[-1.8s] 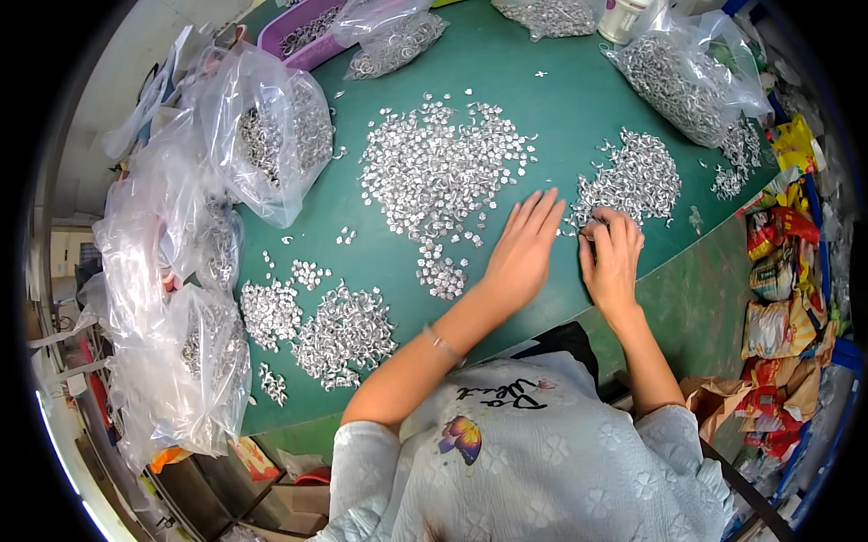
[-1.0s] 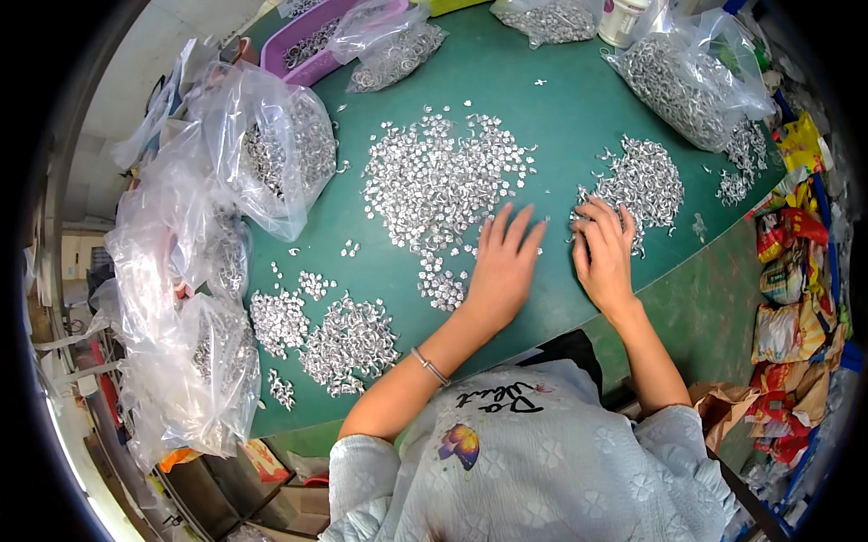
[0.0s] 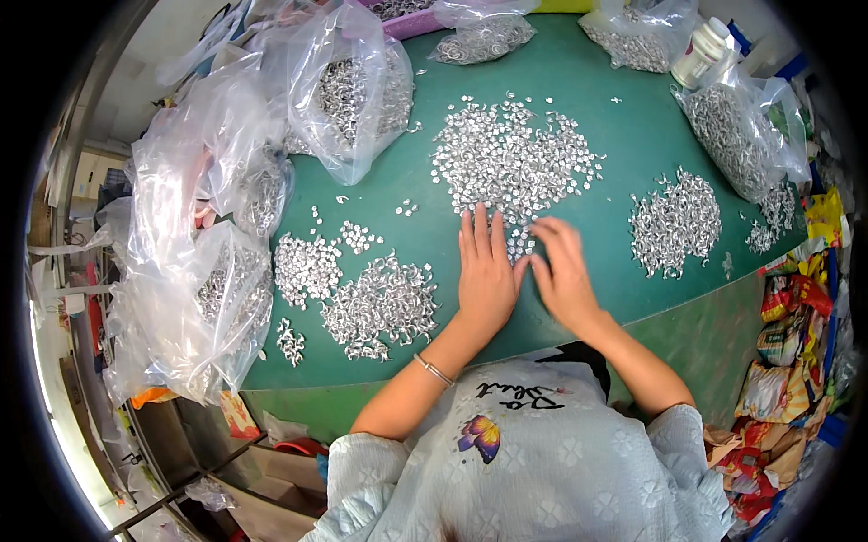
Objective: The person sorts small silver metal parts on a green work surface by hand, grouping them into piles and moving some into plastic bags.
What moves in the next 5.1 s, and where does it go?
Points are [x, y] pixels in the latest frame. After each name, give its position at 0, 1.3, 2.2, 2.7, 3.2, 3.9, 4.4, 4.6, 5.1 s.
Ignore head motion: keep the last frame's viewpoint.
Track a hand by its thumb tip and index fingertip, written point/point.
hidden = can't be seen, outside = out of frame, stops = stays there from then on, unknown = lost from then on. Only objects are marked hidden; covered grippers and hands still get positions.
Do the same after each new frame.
left hand: [525, 260]/[496, 214] [523, 240]/[481, 192] [506, 237]/[511, 221] [492, 197]/[489, 163] [466, 292]/[458, 273] [481, 261]/[475, 232] [527, 277]/[532, 255] [512, 280]/[514, 266] [518, 294]/[520, 278]
right hand: [534, 258]/[533, 225] [665, 216]/[674, 190] [562, 216]/[556, 208] [537, 239]/[532, 203] [538, 218]/[533, 204] [521, 246]/[524, 227] [536, 267]/[524, 273] [557, 237]/[560, 232] [535, 292]/[533, 283]

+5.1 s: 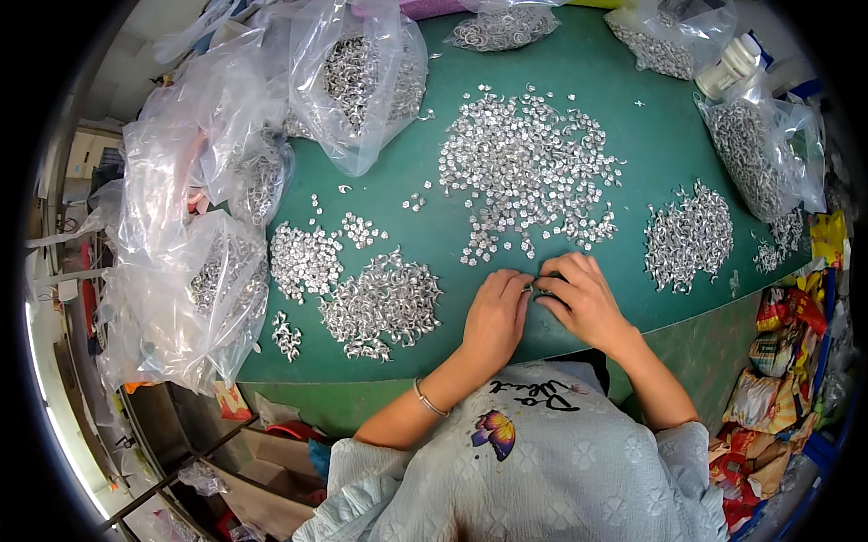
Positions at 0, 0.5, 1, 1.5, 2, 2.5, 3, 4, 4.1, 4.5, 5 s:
smartphone in red case: hidden hidden hidden hidden hidden hidden hidden hidden hidden [206, 148] [186, 143]
left hand: [526, 296]/[530, 281] [527, 279]/[533, 258] [513, 250]/[511, 231] [529, 251]/[532, 236] [523, 303]/[539, 281] [537, 306]/[541, 285] [548, 221]/[544, 205] [534, 234]/[537, 219] [494, 217]/[499, 199] [203, 157]/[199, 155] [184, 145]/[182, 148]
right hand: [544, 296]/[543, 287] [560, 232]/[564, 229] [558, 239]/[561, 229] [577, 239]/[576, 226] [595, 238]/[599, 222] [587, 181]/[590, 169] [576, 205]/[583, 201] [576, 237]/[580, 220] [589, 231]/[592, 219] [580, 236]/[578, 230] [583, 230]/[584, 226]

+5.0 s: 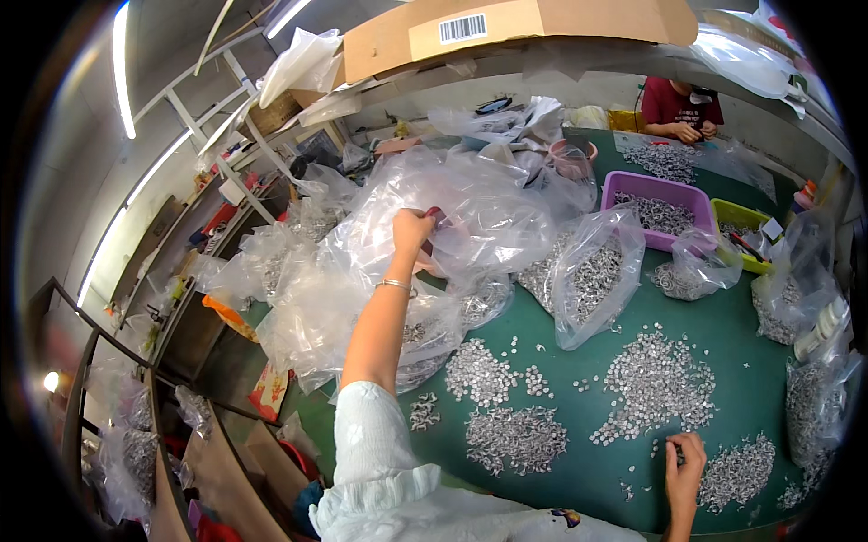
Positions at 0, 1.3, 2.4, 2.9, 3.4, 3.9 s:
smartphone in red case: [433, 218] [428, 211] [649, 413] [620, 399] [443, 231] [455, 231]
left hand: [432, 219]/[427, 218] [411, 198]/[410, 192] [584, 468]/[601, 454] [563, 464]/[582, 436] [434, 256]/[446, 247] [452, 241]/[457, 236]
right hand: [669, 447]/[671, 444] [637, 436]/[634, 432] [702, 405]/[640, 372] [681, 387]/[608, 357] [655, 390]/[615, 375] [661, 388]/[627, 383]

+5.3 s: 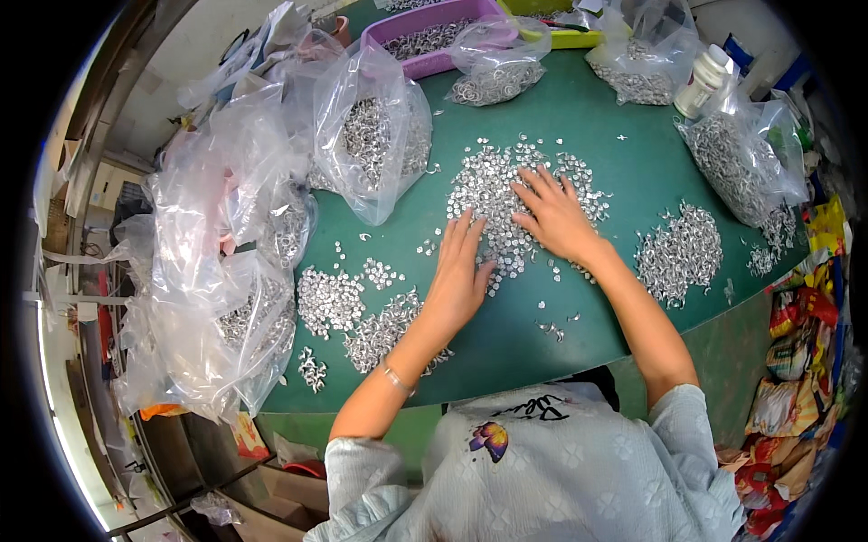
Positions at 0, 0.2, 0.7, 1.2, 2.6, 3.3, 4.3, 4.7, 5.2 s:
small silver metal part: hidden hidden hidden hidden [571, 310] [525, 19] hidden hidden hidden
left hand: [490, 263]/[482, 218] [494, 219]/[481, 189] [510, 291]/[514, 260] [509, 274]/[511, 250] [561, 319]/[566, 300] [532, 324]/[533, 306] [542, 325]/[552, 301] [535, 323]/[547, 302] [532, 311]/[545, 293]
right hand: [517, 215]/[518, 185] [536, 282]/[527, 255] [538, 260]/[526, 234] [591, 254]/[588, 243] [576, 310]/[571, 300] [540, 39]/[530, 30] [582, 282]/[584, 271] [581, 297]/[579, 287] [586, 308]/[586, 293]

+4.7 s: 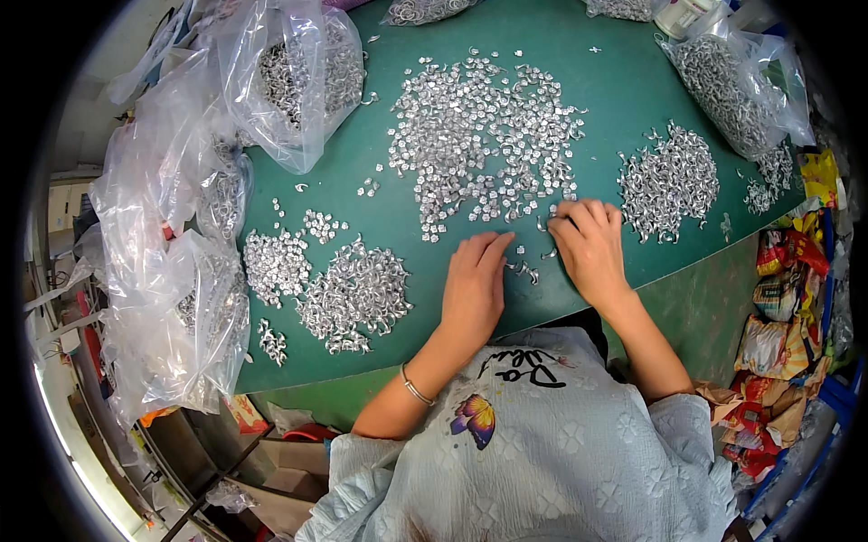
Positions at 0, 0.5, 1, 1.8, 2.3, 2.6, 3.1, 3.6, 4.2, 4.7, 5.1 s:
left hand: [503, 264]/[516, 238] [499, 249]/[512, 227] [519, 278]/[530, 250] [536, 255]/[545, 240] [494, 278]/[501, 244] [517, 253]/[534, 229] [529, 235]/[543, 216] [480, 174]/[479, 155] [502, 262]/[508, 230] [481, 234]/[481, 208] [512, 236]/[509, 215]
right hand: [556, 231]/[553, 218] [563, 243]/[562, 226] [564, 259]/[557, 244] [551, 288]/[560, 253] [508, 281]/[513, 256] [547, 266]/[552, 260] [618, 194]/[626, 193] [536, 244]/[525, 213] [551, 257]/[534, 231] [564, 177]/[566, 166] [560, 235]/[565, 224]

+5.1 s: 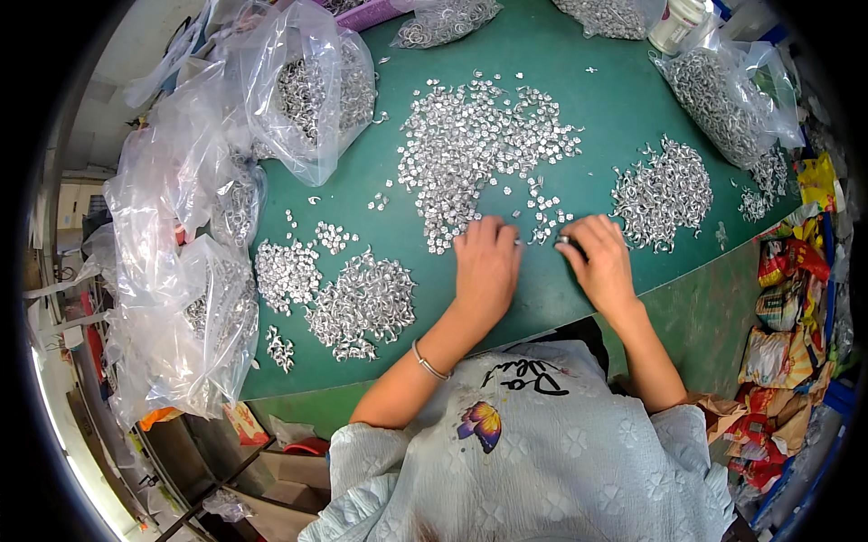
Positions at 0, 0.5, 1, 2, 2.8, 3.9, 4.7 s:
left hand: [515, 248]/[513, 228] [511, 268]/[515, 257] [523, 244]/[525, 233] [552, 260]/[552, 252] [543, 290]/[543, 261] [523, 290]/[526, 257] [521, 298]/[519, 275]
right hand: [561, 248]/[565, 237] [549, 268]/[550, 250] [572, 237]/[576, 228] [604, 238]/[602, 230] [586, 260]/[586, 240] [557, 290]/[560, 266] [544, 292]/[547, 277]

